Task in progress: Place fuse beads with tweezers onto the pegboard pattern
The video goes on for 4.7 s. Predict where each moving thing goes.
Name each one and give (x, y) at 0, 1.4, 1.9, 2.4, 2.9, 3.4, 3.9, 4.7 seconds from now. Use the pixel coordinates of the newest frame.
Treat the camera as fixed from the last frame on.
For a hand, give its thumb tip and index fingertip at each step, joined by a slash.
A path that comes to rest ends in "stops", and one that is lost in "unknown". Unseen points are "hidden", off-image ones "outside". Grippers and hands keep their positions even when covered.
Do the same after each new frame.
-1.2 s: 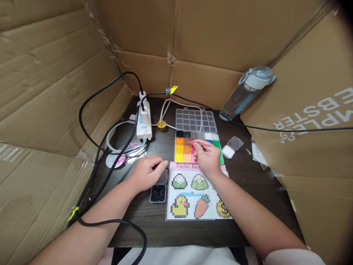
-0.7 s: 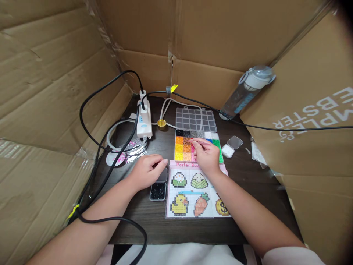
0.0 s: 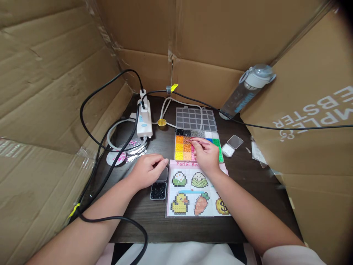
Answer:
pink tweezers: (200, 141) (207, 143) (215, 184) (211, 185) (213, 185) (246, 161) (244, 158) (238, 157)
right hand: (193, 141)/(191, 140) (202, 141)/(198, 142) (208, 184)/(204, 185) (205, 186)/(200, 186) (205, 185)/(201, 185) (246, 160)/(244, 159) (241, 157)/(239, 157) (236, 155)/(234, 156)

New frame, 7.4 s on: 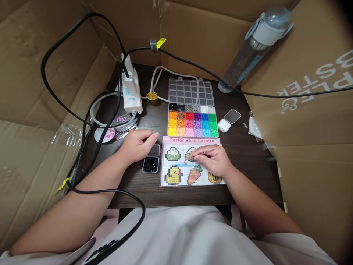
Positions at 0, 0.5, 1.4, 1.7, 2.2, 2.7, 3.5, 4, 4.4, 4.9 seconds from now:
pink tweezers: (200, 155) (200, 155) (205, 150) (223, 119) (193, 115) (194, 116) (193, 115) (193, 116) (193, 116) (196, 115)
right hand: (194, 157)/(189, 160) (194, 157)/(189, 160) (198, 152)/(194, 154) (212, 120)/(206, 121) (187, 115)/(183, 116) (187, 116)/(184, 117) (187, 115)/(183, 117) (188, 115)/(184, 117) (187, 115)/(182, 116) (191, 113)/(186, 115)

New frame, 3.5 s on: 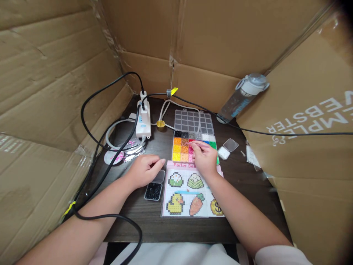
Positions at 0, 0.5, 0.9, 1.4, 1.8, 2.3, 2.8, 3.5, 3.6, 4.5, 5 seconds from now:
pink tweezers: (198, 144) (198, 144) (198, 144) (201, 144) (206, 177) (205, 183) (203, 184) (203, 184) (203, 184) (197, 143) (197, 143)
right hand: (193, 143)/(189, 144) (194, 143)/(189, 144) (193, 143)/(188, 144) (197, 142)/(192, 143) (201, 177)/(197, 178) (198, 184)/(193, 186) (198, 184)/(193, 186) (198, 185)/(194, 186) (199, 185)/(194, 186) (193, 142)/(190, 142) (192, 143)/(190, 144)

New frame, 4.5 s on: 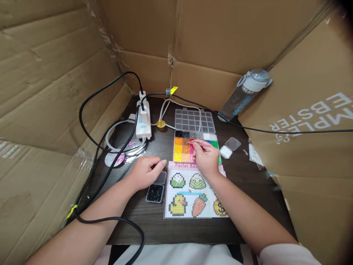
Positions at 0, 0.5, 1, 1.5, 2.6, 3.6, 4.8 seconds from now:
pink tweezers: (199, 143) (199, 143) (199, 143) (199, 142) (210, 144) (208, 186) (198, 143)
right hand: (194, 142)/(191, 142) (193, 143)/(191, 144) (193, 142)/(191, 143) (194, 141)/(191, 144) (204, 143)/(198, 146) (201, 186)/(196, 187) (193, 142)/(190, 143)

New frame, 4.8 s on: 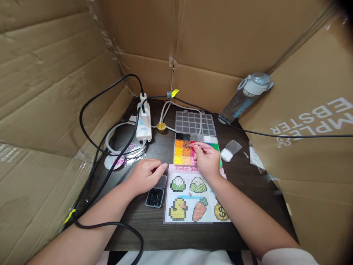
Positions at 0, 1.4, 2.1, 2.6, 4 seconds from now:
pink tweezers: (200, 146) (213, 188) (210, 189) (221, 177) (242, 158)
right hand: (195, 144)/(191, 145) (205, 188)/(201, 191) (203, 189)/(198, 191) (214, 178)/(210, 177) (238, 154)/(236, 154)

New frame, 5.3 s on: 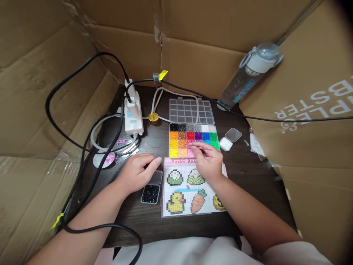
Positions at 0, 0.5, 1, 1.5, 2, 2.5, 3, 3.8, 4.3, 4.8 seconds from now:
pink tweezers: (199, 146) (198, 146) (198, 146) (198, 146) (212, 146) (218, 176) (210, 182) (238, 174) (224, 154) (199, 141)
right hand: (193, 147)/(190, 145) (191, 147)/(189, 146) (192, 146)/(190, 146) (192, 146)/(189, 146) (202, 146)/(199, 145) (209, 176)/(204, 176) (201, 182)/(196, 183) (230, 172)/(226, 171) (216, 151)/(214, 155) (193, 139)/(190, 140)

